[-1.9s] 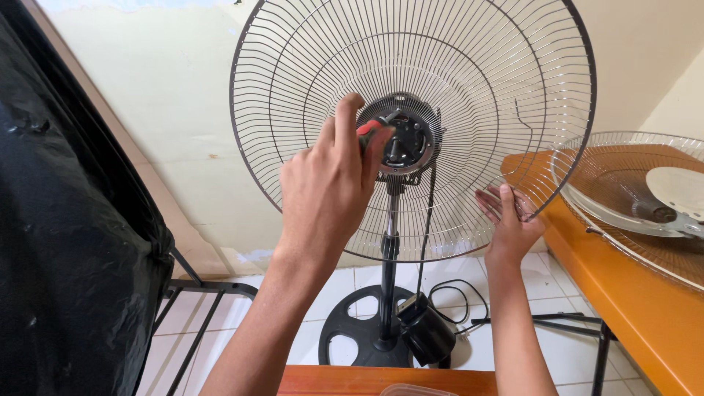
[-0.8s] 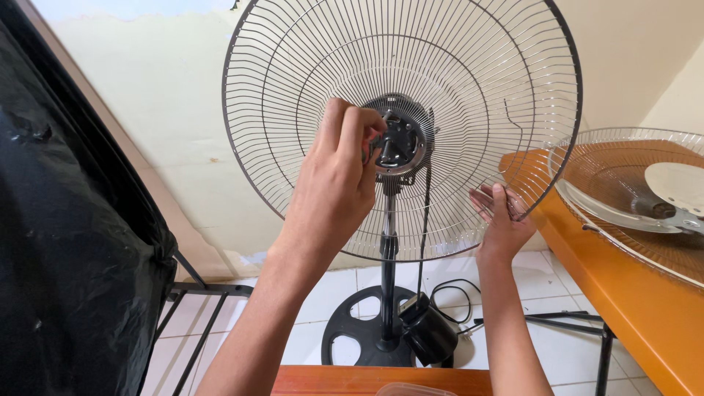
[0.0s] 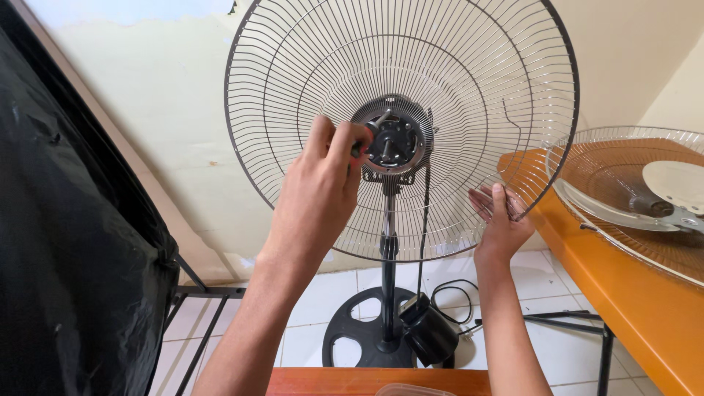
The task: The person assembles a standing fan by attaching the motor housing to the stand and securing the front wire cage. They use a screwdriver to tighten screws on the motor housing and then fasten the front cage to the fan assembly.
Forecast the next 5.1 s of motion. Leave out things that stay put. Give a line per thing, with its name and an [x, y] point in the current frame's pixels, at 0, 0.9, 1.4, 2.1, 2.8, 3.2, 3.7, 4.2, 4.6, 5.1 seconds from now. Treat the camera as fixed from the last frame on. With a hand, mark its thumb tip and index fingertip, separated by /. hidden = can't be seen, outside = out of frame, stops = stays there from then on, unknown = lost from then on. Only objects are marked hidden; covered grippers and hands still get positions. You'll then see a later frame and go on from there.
red and black screwdriver: [368, 132] [358, 131] [365, 132] [352, 130] [359, 131] [371, 128] [373, 125] stops
left hand: [366, 153]/[360, 135] [368, 139]/[345, 137] [382, 134]/[357, 105] [355, 131]/[335, 91] [370, 133]/[354, 109] [377, 160]/[379, 128] [375, 126]/[359, 88] [370, 153]/[380, 121] [376, 155]/[398, 121] [374, 140]/[368, 124]

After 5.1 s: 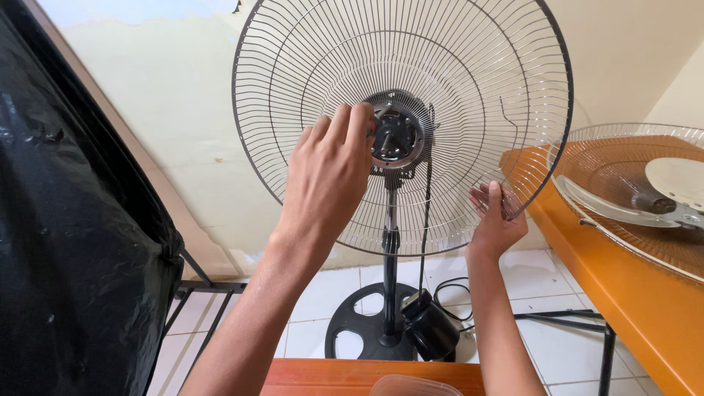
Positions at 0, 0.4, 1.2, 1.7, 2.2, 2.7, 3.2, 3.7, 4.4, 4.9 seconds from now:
red and black screwdriver: [374, 121] [367, 125] [372, 119] [360, 128] [378, 120] [358, 132] [357, 130] [379, 115] [382, 114] [372, 126]
left hand: [370, 135]/[365, 120] [376, 139]/[353, 115] [371, 117]/[358, 79] [370, 126]/[352, 100] [377, 141]/[363, 134] [364, 143]/[360, 121] [362, 141]/[360, 123] [358, 138]/[358, 134] [366, 140]/[369, 129] [362, 141]/[370, 121]
right hand: [495, 185]/[493, 184] [496, 184]/[496, 183] [496, 184]/[497, 181] [497, 184]/[497, 183] [497, 185]/[498, 182] [498, 184]/[498, 181] [496, 183]/[496, 181] [496, 183]/[497, 182] [515, 181]/[492, 184] [522, 176]/[515, 168]

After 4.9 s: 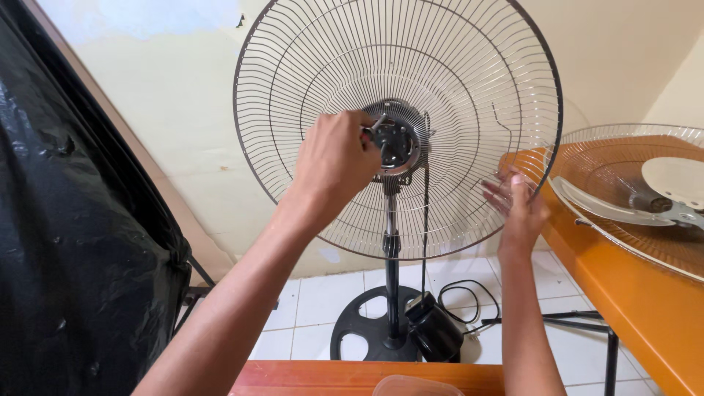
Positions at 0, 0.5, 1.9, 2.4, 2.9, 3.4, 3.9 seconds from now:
red and black screwdriver: [368, 131] [359, 135] [358, 143] [369, 129] [373, 119] [361, 127] [375, 113]
left hand: [359, 146]/[367, 126] [370, 141]/[371, 129] [365, 137]/[370, 124] [371, 139]/[375, 125] [358, 145]/[353, 151] [363, 137]/[365, 125] [359, 146]/[356, 135]
right hand: [519, 177]/[513, 169] [542, 97]/[515, 105] [526, 162]/[504, 160] [522, 174]/[492, 177] stops

